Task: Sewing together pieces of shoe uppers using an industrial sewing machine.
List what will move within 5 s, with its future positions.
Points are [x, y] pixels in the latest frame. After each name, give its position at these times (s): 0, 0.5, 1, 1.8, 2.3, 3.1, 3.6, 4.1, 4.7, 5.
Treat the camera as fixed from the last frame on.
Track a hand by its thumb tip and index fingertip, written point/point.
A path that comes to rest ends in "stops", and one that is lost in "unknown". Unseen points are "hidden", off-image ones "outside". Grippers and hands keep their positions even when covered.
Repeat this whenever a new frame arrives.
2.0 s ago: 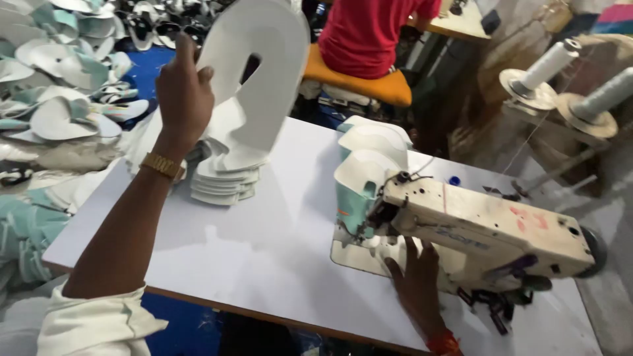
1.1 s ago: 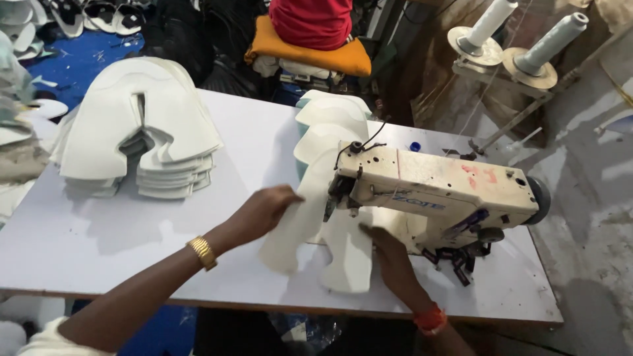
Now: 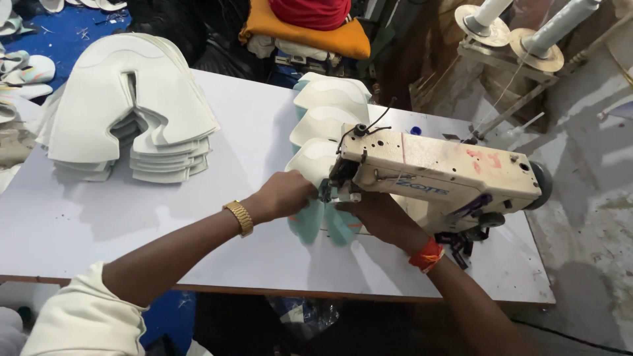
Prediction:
white and mint shoe upper: [321, 186] [317, 179] [306, 182] [305, 177] [305, 172] [309, 164] [306, 153] stops
white and mint shoe upper: [131, 91] [131, 91] [131, 91] [131, 91] [131, 91] [131, 91] [131, 91] [129, 88] [323, 91] [318, 179]
left hand: [304, 201]/[312, 196] [303, 197]/[311, 199] [302, 193]/[311, 194] [299, 187]/[306, 189] [299, 211]/[313, 176] [302, 202]/[314, 169] [214, 106]/[194, 82] [102, 90]/[52, 64] [287, 91]/[279, 67] [310, 162]/[308, 134]
right hand: [351, 213]/[338, 205] [343, 212]/[331, 203] [345, 199]/[334, 194] [358, 201]/[357, 197] [334, 213]/[347, 197] [357, 204]/[355, 194] [354, 230]/[369, 200] [351, 229]/[367, 199] [383, 209]/[386, 191] [373, 213]/[379, 195]

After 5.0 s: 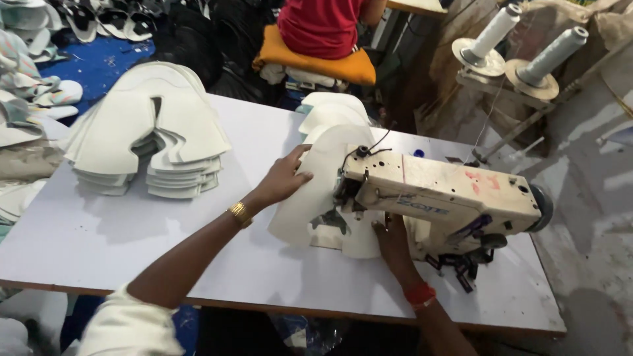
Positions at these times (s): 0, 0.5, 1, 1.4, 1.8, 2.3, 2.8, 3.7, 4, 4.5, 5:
white and mint shoe upper: [321, 190] [332, 223] [322, 201] [323, 202] [322, 198] [321, 194] [323, 191] [323, 176] [325, 174] [328, 174] [329, 144]
left hand: [314, 172]/[313, 147] [320, 247]/[324, 236] [308, 216]/[317, 209] [309, 219]/[316, 212] [308, 213]/[316, 209] [305, 209]/[316, 204] [304, 205]/[315, 201] [307, 214]/[318, 179] [307, 211]/[318, 178] [307, 207]/[323, 174] [136, 112]/[101, 105]
right hand: [374, 223]/[380, 207] [358, 257]/[348, 243] [347, 222]/[341, 213] [354, 225]/[337, 217] [344, 218]/[337, 211] [350, 218]/[348, 209] [353, 214]/[353, 207] [342, 220]/[344, 209] [351, 222]/[353, 207] [346, 222]/[351, 205] [347, 243]/[366, 211]

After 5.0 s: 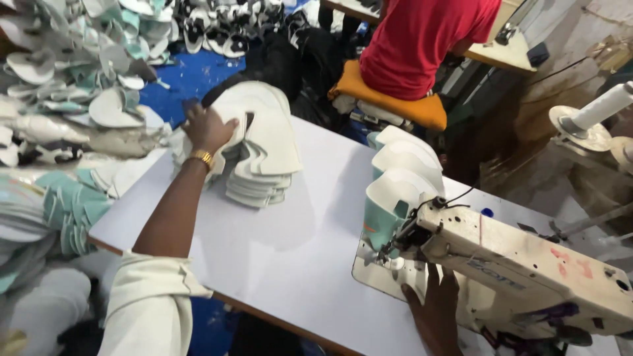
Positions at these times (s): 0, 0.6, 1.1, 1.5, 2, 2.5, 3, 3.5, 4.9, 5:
white and mint shoe upper: [249, 124] [307, 73] [405, 198] [404, 264] [397, 258] [392, 242] [392, 242] [389, 237] [391, 218] [392, 217]
left hand: [237, 118]/[212, 107] [279, 77]/[271, 50] [393, 184]/[391, 166] [358, 238]/[375, 239] [386, 293]/[389, 283] [372, 254]/[381, 253] [372, 253]/[378, 253] [370, 242]/[377, 245] [369, 255]/[388, 225] [370, 253]/[388, 224]
right hand: [405, 288]/[433, 259] [410, 287]/[439, 259] [440, 262]/[450, 255] [452, 310]/[440, 282] [409, 296]/[405, 279] [419, 278]/[403, 263] [411, 272]/[399, 260] [411, 262]/[410, 252] [398, 265]/[414, 251] [401, 265]/[413, 251]

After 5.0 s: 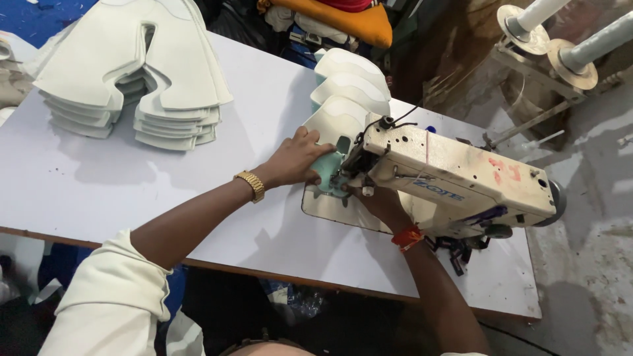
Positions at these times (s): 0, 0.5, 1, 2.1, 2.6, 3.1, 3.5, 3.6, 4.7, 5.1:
white and mint shoe upper: [336, 143] [338, 139] [336, 136] [349, 98] stops
white and mint shoe upper: [143, 46] [143, 46] [143, 46] outside [334, 151] [347, 194] [332, 177] [332, 173] stops
left hand: [317, 183]/[333, 151] [315, 179]/[331, 148] [312, 158]/[326, 129] outside [328, 141]/[329, 112] [325, 217]/[333, 205] [321, 193]/[326, 183] [316, 187]/[321, 178] [310, 184]/[322, 182] [312, 179]/[323, 177]
right hand: [349, 191]/[359, 177] [354, 193]/[356, 182] [355, 197]/[355, 188] [367, 213]/[391, 185] [375, 201]/[392, 178] [372, 239]/[366, 221] [362, 212]/[357, 193] [362, 208]/[353, 193] [358, 194]/[352, 181] [358, 195]/[342, 187]

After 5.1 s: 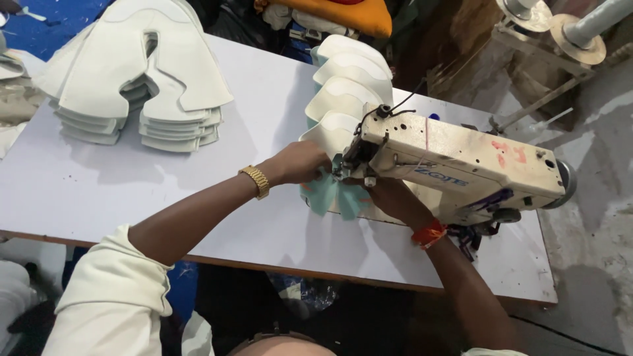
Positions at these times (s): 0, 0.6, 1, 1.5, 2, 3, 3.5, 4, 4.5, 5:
white and mint shoe upper: [333, 163] [331, 160] [332, 145] [329, 138] [324, 137] [346, 98] stops
white and mint shoe upper: [146, 54] [146, 54] [146, 54] [146, 54] [146, 54] [143, 53] outside [339, 164] [358, 198] [342, 175]
left hand: [317, 172]/[328, 170] [314, 169]/[327, 168] [315, 188]/[335, 155] [320, 180]/[334, 142] [318, 177]/[332, 140] [138, 54]/[80, 15] outside [327, 145]/[328, 113] [327, 215]/[333, 203] [319, 184]/[334, 172]
right hand: [364, 186]/[347, 179] [367, 188]/[366, 180] [346, 194]/[355, 178] [349, 186]/[361, 173] [353, 183]/[357, 165] [361, 204]/[381, 172] [370, 205]/[393, 175] [382, 197]/[394, 184] [379, 226]/[371, 212] [370, 203]/[357, 190]

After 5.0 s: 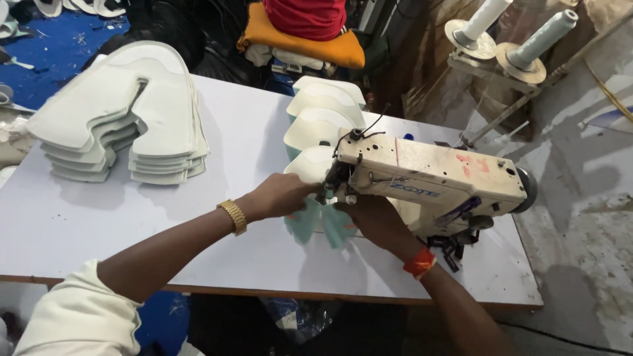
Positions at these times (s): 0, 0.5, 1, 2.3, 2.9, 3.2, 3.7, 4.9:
white and mint shoe upper: [318, 193] [317, 190] [315, 185] [314, 177] [316, 167] [318, 163] [316, 159] [321, 156]
white and mint shoe upper: [133, 97] [133, 97] [133, 97] [133, 97] [133, 97] [133, 97] [133, 97] [160, 55]
left hand: [301, 204]/[315, 191] [300, 204]/[310, 199] [302, 201]/[310, 198] [299, 202]/[311, 185] [299, 207]/[311, 172] [300, 203]/[311, 168] [298, 198]/[308, 164] [120, 40]/[108, 27]
right hand: [351, 219]/[338, 207] [341, 213]/[331, 206] [335, 207]/[332, 199] [330, 213]/[334, 190] [332, 210]/[340, 199] [343, 210]/[346, 193] [340, 209]/[345, 192] [349, 233]/[367, 202]

